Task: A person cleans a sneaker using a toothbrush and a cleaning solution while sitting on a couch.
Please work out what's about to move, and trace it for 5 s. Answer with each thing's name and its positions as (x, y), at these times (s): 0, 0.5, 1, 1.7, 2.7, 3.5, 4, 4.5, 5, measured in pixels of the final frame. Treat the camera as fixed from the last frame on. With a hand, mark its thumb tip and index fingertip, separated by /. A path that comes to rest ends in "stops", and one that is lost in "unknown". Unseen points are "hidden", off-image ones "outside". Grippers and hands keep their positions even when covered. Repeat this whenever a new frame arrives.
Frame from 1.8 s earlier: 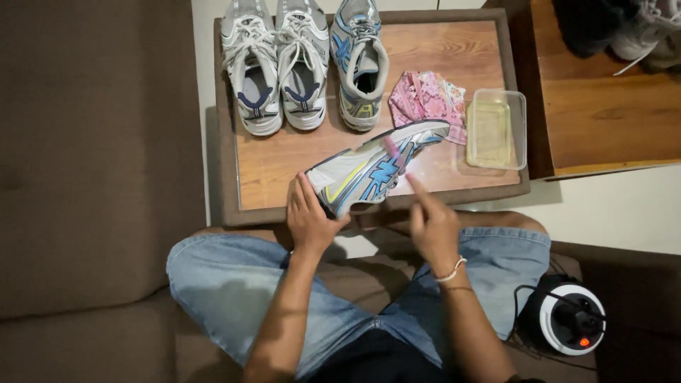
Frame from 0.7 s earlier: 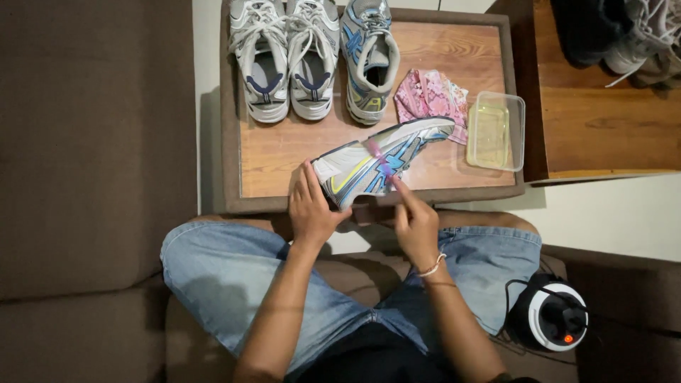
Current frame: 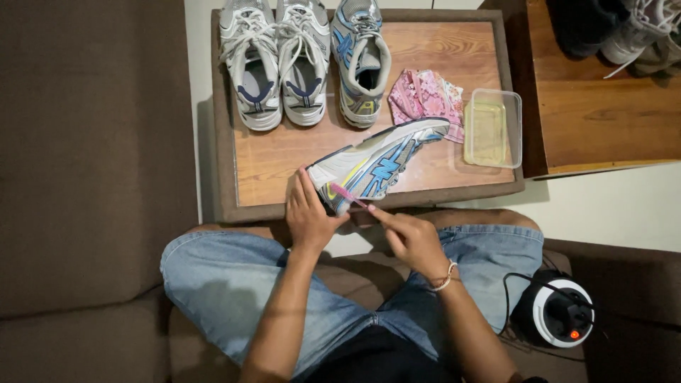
pink toothbrush: (359, 202) (382, 190) (403, 187) (414, 182) (407, 174) (431, 161) (437, 157) (426, 157) (424, 171)
right hand: (390, 227)/(373, 211) (404, 222)/(389, 203) (415, 213)/(405, 195) (423, 207)/(415, 191) (419, 201)/(414, 184) (430, 195)/(432, 175) (437, 190)/(439, 172) (435, 191)/(431, 172) (434, 199)/(432, 190)

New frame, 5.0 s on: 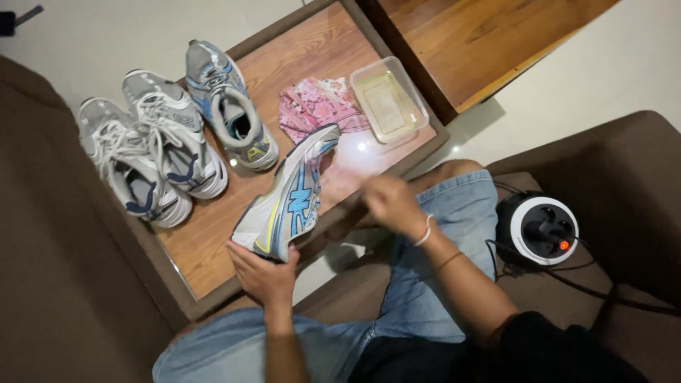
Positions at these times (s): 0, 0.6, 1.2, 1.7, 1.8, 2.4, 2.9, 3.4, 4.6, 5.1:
pink toothbrush: (343, 177) (399, 118) (331, 160) (331, 201) (343, 159) (349, 163) (319, 207) (337, 176) (311, 216) (318, 197)
right hand: (366, 195)/(359, 189) (413, 143)/(402, 123) (357, 185)/(343, 171) (348, 213)/(334, 205) (367, 186)/(351, 167) (365, 184)/(351, 168) (352, 218)/(339, 214) (359, 196)/(347, 184) (345, 229)/(327, 225) (348, 216)/(325, 200)

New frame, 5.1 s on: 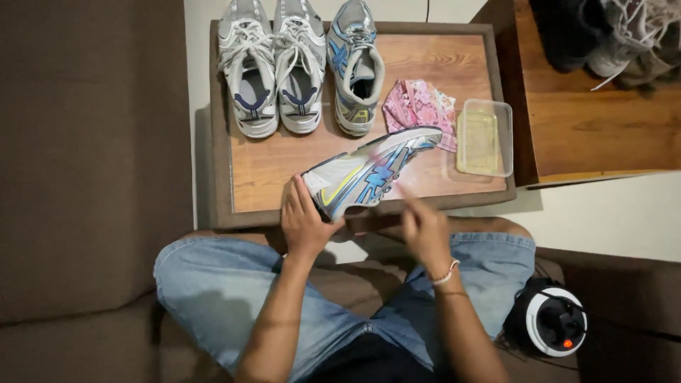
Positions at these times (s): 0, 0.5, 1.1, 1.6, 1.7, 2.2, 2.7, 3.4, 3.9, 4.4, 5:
pink toothbrush: (394, 183) (400, 171) (404, 193) (421, 179) (389, 205) (414, 185) (401, 199) (406, 189) (417, 174) (385, 176) (363, 183)
right hand: (410, 213)/(400, 188) (414, 210)/(408, 181) (417, 223)/(407, 203) (429, 209)/(424, 188) (404, 226)/(391, 209) (424, 213)/(417, 194) (411, 216)/(406, 203) (413, 209)/(410, 195) (424, 204)/(424, 183) (399, 212)/(391, 187) (379, 217)/(369, 195)

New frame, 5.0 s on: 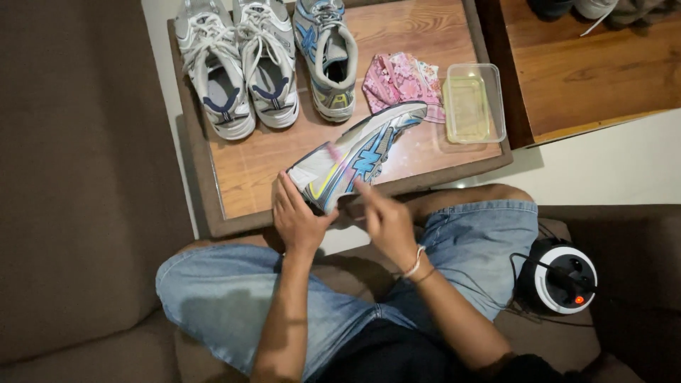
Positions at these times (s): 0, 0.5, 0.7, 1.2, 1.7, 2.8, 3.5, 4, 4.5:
pink toothbrush: (349, 172) (358, 169) (366, 171) (495, 116) (492, 121) (351, 174) (367, 177) (410, 163) (397, 171)
right hand: (370, 206)/(357, 184) (376, 203)/(366, 178) (385, 201)/(377, 184) (493, 149)/(497, 126) (489, 152)/(493, 128) (372, 205)/(357, 186) (392, 196)/(379, 186) (415, 185)/(409, 175) (413, 191)/(406, 183)

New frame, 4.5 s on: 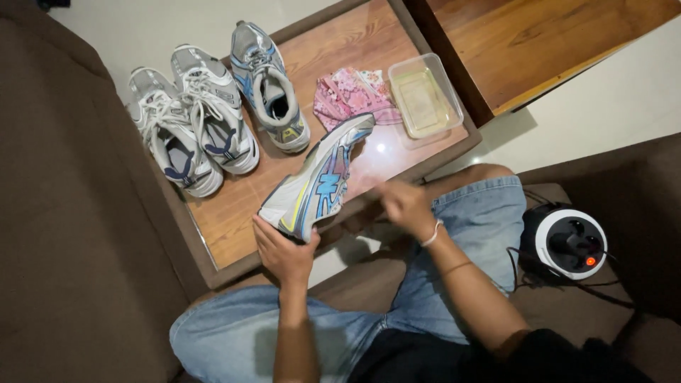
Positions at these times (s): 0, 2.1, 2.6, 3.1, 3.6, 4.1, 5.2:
pink toothbrush: (364, 181) (353, 188) (428, 100) (441, 112) (335, 184) (343, 194) (308, 209)
left hand: (316, 229)/(255, 216) (450, 376)/(487, 367) unknown
right hand: (385, 195)/(376, 190) (375, 202)/(359, 192) (440, 126)/(433, 106) (448, 133)/(444, 113) (369, 196)/(361, 189) (362, 209)/(346, 197) (338, 225)/(313, 213)

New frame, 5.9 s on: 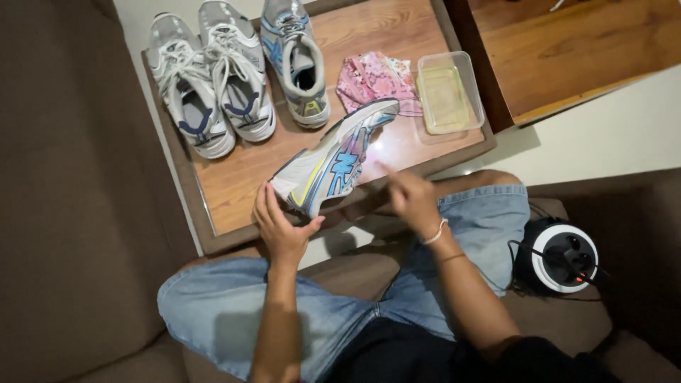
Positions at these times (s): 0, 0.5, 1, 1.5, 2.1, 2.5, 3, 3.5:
pink toothbrush: (380, 165) (360, 159) (407, 136) (351, 203) (368, 181) (358, 175) (361, 175) (366, 162)
right hand: (393, 181)/(383, 172) (390, 179)/(384, 171) (410, 172)/(405, 159) (376, 204)/(365, 199) (386, 192)/(376, 180) (376, 199)/(361, 186) (381, 198)/(364, 183) (386, 189)/(371, 172)

